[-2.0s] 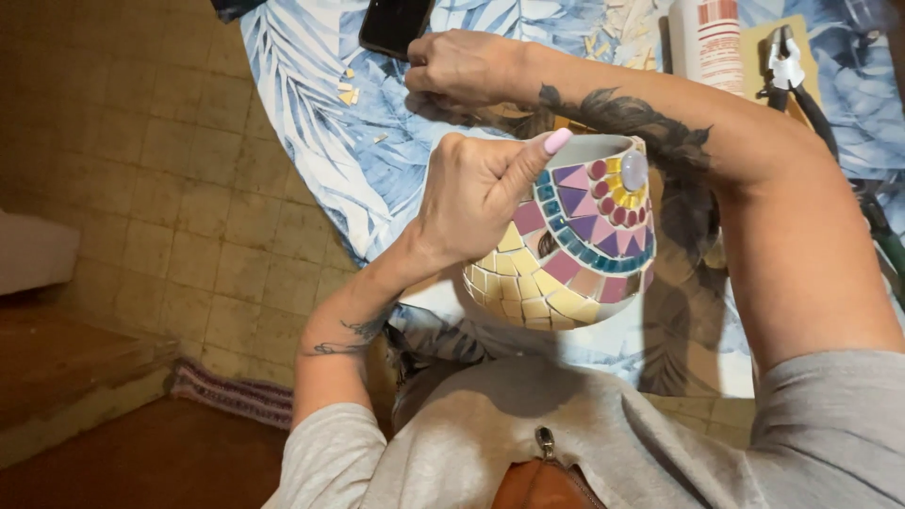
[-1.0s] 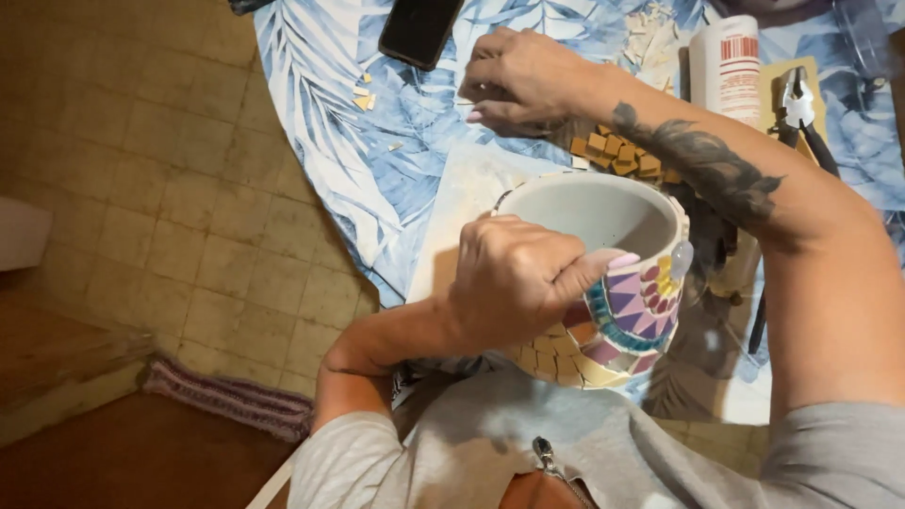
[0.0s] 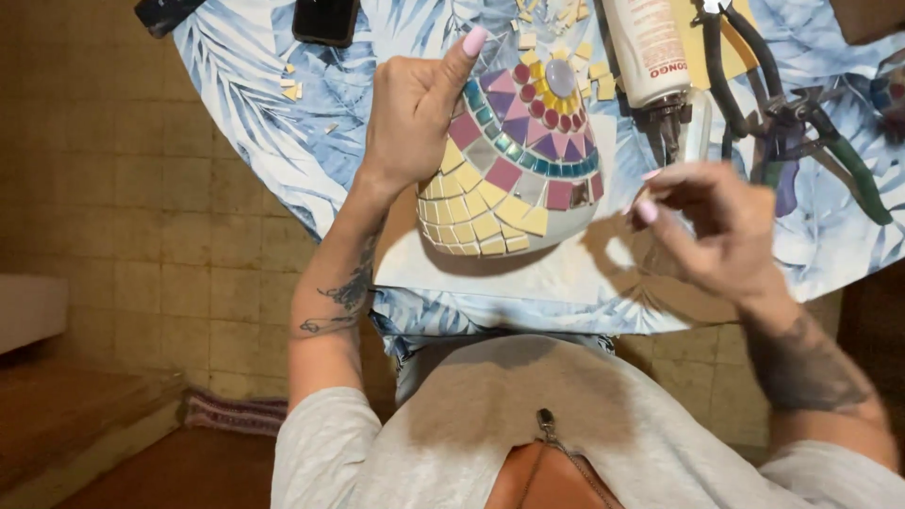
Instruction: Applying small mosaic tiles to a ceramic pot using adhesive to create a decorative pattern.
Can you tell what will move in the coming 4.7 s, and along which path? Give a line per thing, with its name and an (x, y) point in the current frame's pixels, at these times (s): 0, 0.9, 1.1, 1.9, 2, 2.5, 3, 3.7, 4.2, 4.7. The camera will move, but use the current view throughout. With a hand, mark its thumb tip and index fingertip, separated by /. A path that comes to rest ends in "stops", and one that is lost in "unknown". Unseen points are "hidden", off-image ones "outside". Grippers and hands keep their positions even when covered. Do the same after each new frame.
small yellow tile piece: (632, 215) (558, 246) (548, 237) hidden hidden hidden (576, 276) (557, 242) stops
left hand: (474, 47)/(426, 126) (491, 36)/(429, 109) (489, 37)/(425, 111) (490, 39)/(433, 108) (490, 42)/(434, 110) (488, 45)/(434, 112) (494, 34)/(438, 108) (502, 36)/(441, 110) stops
right hand: (646, 203)/(645, 179) (571, 247)/(573, 237) (568, 241)/(568, 238) (562, 279)/(543, 265) (524, 294)/(500, 275) (486, 285)/(479, 276) (596, 282)/(586, 272) (545, 241)/(567, 239) stops

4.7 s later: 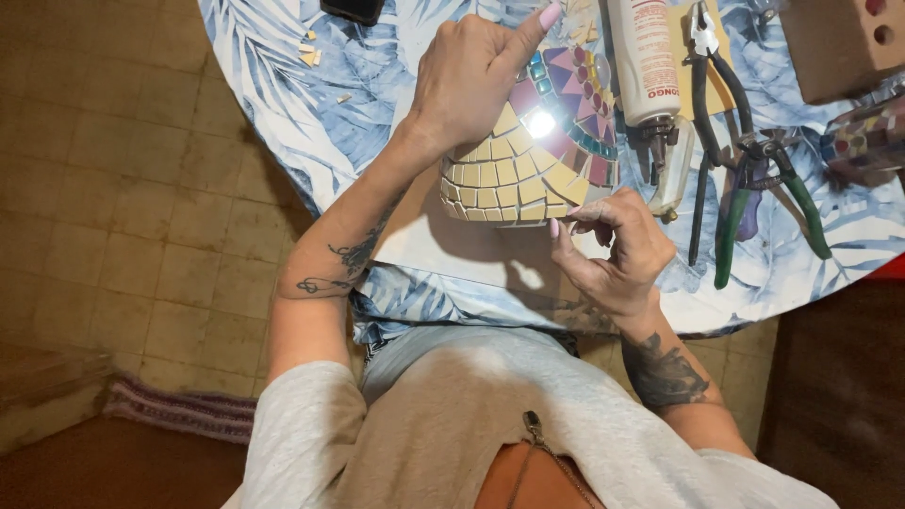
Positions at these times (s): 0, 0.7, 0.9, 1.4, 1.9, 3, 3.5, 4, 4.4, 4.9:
small yellow tile piece: (564, 221) (568, 218) (589, 232) (569, 235) (567, 232) (570, 229) (577, 228) (558, 207) stops
right hand: (556, 214)/(578, 214) (556, 216)/(580, 211) (575, 228)/(600, 217) (551, 228)/(577, 229) (549, 216)/(576, 227) (551, 216)/(578, 227) (561, 227)/(594, 218) (555, 215)/(579, 201) stops

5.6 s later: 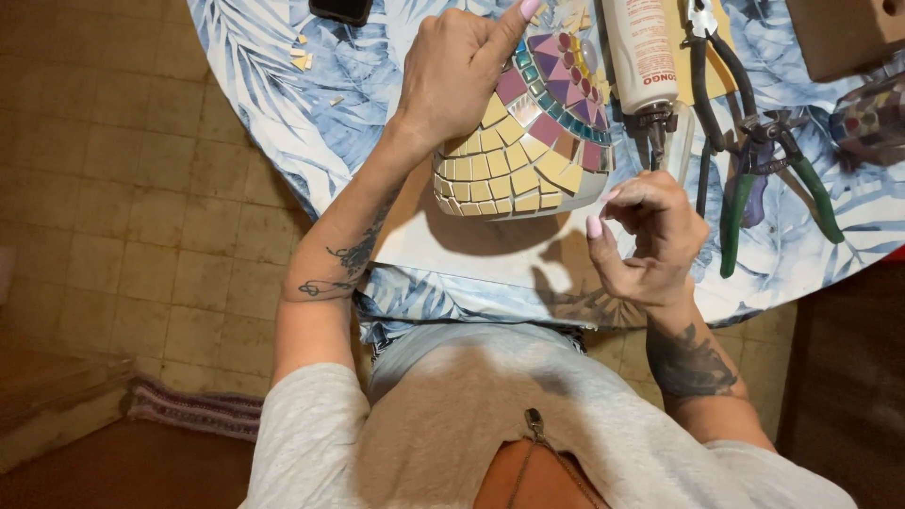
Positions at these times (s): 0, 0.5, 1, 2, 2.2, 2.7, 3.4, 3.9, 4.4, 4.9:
small yellow tile piece: hidden hidden (591, 217) (563, 201) (564, 199) (561, 200) (564, 198) (562, 201) (580, 209) (579, 212)
right hand: (593, 215)/(614, 203) (638, 263)/(612, 251) (603, 228)/(628, 209) (571, 208)/(584, 193) (569, 206)/(589, 194) (563, 205)/(578, 201) (566, 204)/(581, 197) (564, 206)/(584, 199) (587, 208)/(592, 190) (586, 212)/(593, 219)

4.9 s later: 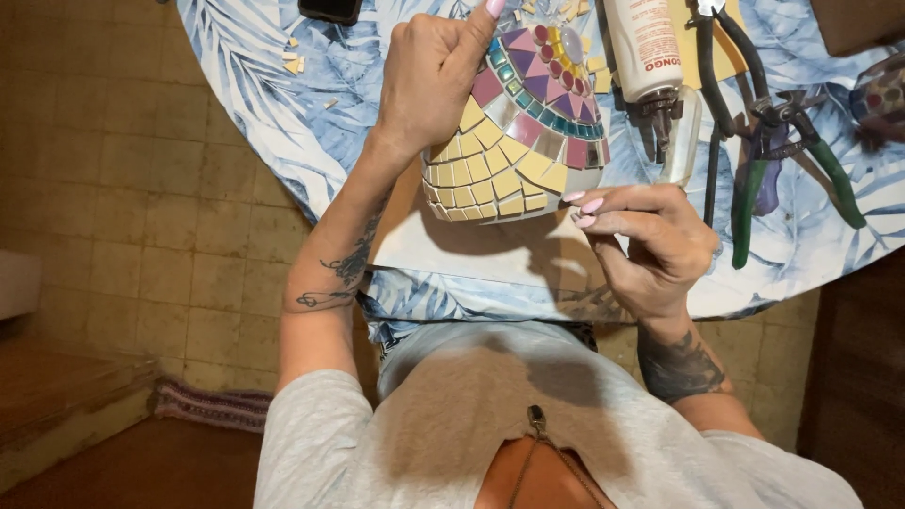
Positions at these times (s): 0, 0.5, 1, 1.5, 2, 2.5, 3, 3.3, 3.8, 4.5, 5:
small yellow tile piece: (574, 213) (567, 212) (560, 201) (558, 199) (558, 202) (559, 200) (577, 212) (579, 216) (574, 215) (571, 211) (567, 213)
right hand: (582, 213)/(588, 221) (571, 215)/(583, 216) (560, 203)/(580, 213) (559, 200)/(576, 202) (557, 203)/(575, 208) (566, 204)/(574, 197) (591, 213)/(602, 205) (586, 212)/(587, 204) (589, 215)/(590, 201) (580, 212)/(589, 203) (579, 212)/(589, 205)

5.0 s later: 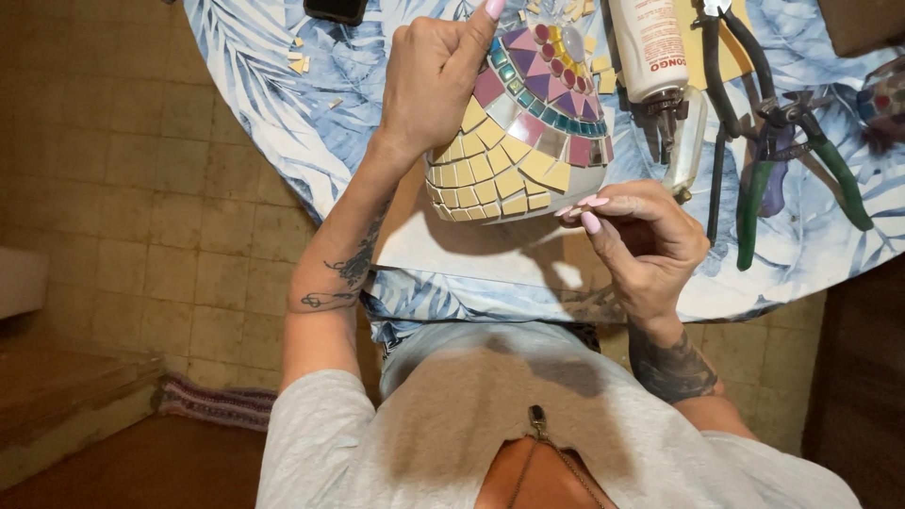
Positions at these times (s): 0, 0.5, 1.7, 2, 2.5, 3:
small yellow tile piece: (570, 213) (568, 212) (559, 206) (561, 206) (565, 204) (592, 213)
right hand: (582, 213)/(592, 206) (570, 219)/(587, 204) (551, 209)/(571, 197) (549, 209)/(576, 190) (555, 210)/(584, 195) (611, 207)/(608, 201)

